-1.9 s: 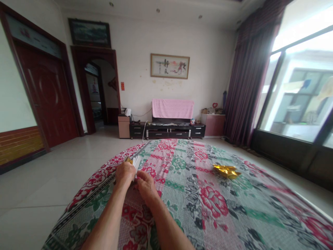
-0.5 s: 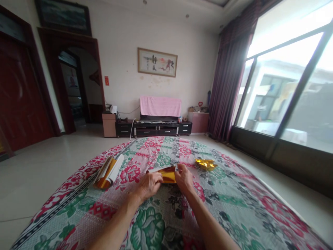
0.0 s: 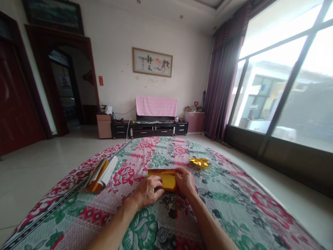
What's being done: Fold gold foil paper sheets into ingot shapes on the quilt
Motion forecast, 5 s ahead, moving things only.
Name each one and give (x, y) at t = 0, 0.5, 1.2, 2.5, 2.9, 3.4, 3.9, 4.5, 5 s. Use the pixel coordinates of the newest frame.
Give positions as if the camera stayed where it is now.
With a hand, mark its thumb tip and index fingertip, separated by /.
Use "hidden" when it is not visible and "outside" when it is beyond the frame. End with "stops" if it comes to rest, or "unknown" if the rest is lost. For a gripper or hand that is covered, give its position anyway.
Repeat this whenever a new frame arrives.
gold foil sheet with white back: (164, 179) (165, 169) (158, 172) (160, 175) (158, 173) (161, 174) (163, 174) (163, 178) (162, 181)
left hand: (162, 190)/(164, 191) (156, 171)/(147, 159) (153, 172)/(155, 167) (153, 172)/(155, 168) (151, 169)/(152, 166) (153, 173)/(157, 167) (153, 174)/(159, 167) (153, 181)/(161, 174) (156, 187)/(162, 186)
right hand: (177, 173)/(174, 170) (177, 171)/(174, 168) (172, 173)/(172, 167) (173, 170)/(171, 164) (173, 178)/(170, 164) (170, 170)/(165, 167) (167, 172)/(168, 171) (173, 181)/(168, 176) (172, 187)/(167, 185)

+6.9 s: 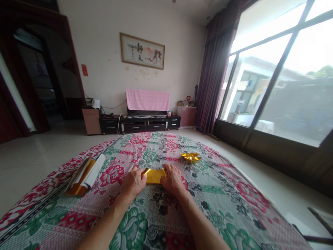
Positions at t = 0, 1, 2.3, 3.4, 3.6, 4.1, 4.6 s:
left hand: (144, 174)/(143, 175) (143, 165)/(142, 165) (142, 167)/(144, 166) (142, 166)/(143, 167) (142, 166)/(143, 168) (140, 166)/(140, 172) (140, 166)/(140, 172)
right hand: (164, 177)/(163, 167) (159, 170)/(161, 159) (163, 166)/(159, 166) (162, 166)/(159, 168) (163, 166)/(160, 169) (163, 166)/(164, 172) (163, 165)/(162, 171)

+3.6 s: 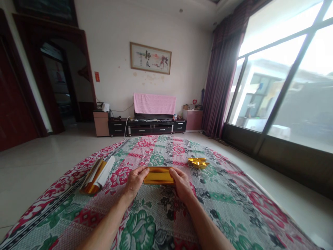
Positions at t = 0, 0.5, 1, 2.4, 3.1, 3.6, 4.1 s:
gold foil sheet with white back: (158, 176) (158, 176) (158, 176) (158, 176) (159, 183) stops
left hand: (150, 169)/(151, 171) (148, 169)/(148, 175) (148, 169)/(148, 175) (149, 169)/(148, 175) (146, 175)/(147, 181) (148, 176)/(148, 180) (148, 176)/(148, 173)
right hand: (171, 170)/(168, 173) (171, 170)/(171, 176) (171, 170)/(170, 175) (171, 169)/(169, 172) (171, 177)/(167, 179) (170, 178)/(167, 181) (170, 178)/(169, 179)

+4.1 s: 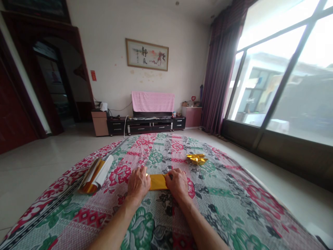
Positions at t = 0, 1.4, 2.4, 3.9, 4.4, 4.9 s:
left hand: (147, 174)/(147, 171) (151, 177)/(147, 177) (155, 185)/(148, 179) (160, 186)/(148, 179) (152, 186)/(146, 180) (146, 187)/(147, 180)
right hand: (169, 175)/(168, 175) (164, 181)/(167, 180) (169, 186)/(167, 179) (167, 187)/(165, 183) stops

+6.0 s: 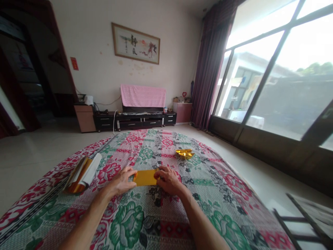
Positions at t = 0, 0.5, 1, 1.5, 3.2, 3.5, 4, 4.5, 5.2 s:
gold foil sheet with white back: (145, 178) (147, 178) (146, 178) (145, 179) (147, 180) (150, 173) (152, 170) (152, 178) (151, 178)
left hand: (133, 183)/(137, 176) (129, 184)/(137, 176) (130, 183)/(138, 176) (131, 182)/(142, 170) (146, 175)/(150, 173) (145, 170)/(145, 163) (144, 172)/(145, 166) (142, 178)/(149, 175) (142, 179)/(148, 174)
right hand: (159, 181)/(155, 178) (162, 179)/(157, 173) (158, 175)/(158, 166) (157, 178)/(153, 169) (153, 172)/(153, 157) (157, 167)/(155, 160) (161, 168)/(160, 161) (165, 175)/(162, 165) (163, 174)/(159, 171)

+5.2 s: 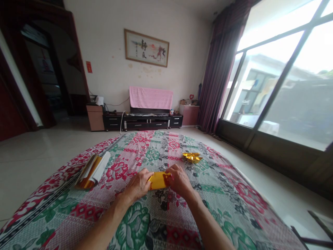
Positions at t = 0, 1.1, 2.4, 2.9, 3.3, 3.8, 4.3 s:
left hand: (149, 181)/(154, 175) (147, 179)/(154, 173) (148, 184)/(154, 183) (149, 185)/(155, 182) (149, 186)/(155, 184) (148, 187)/(155, 188) (148, 188)/(156, 185)
right hand: (169, 177)/(165, 173) (163, 182)/(163, 169) (171, 180)/(167, 179) (171, 179)/(167, 178) (171, 179)/(167, 176) (173, 184)/(167, 182) (171, 183)/(166, 180)

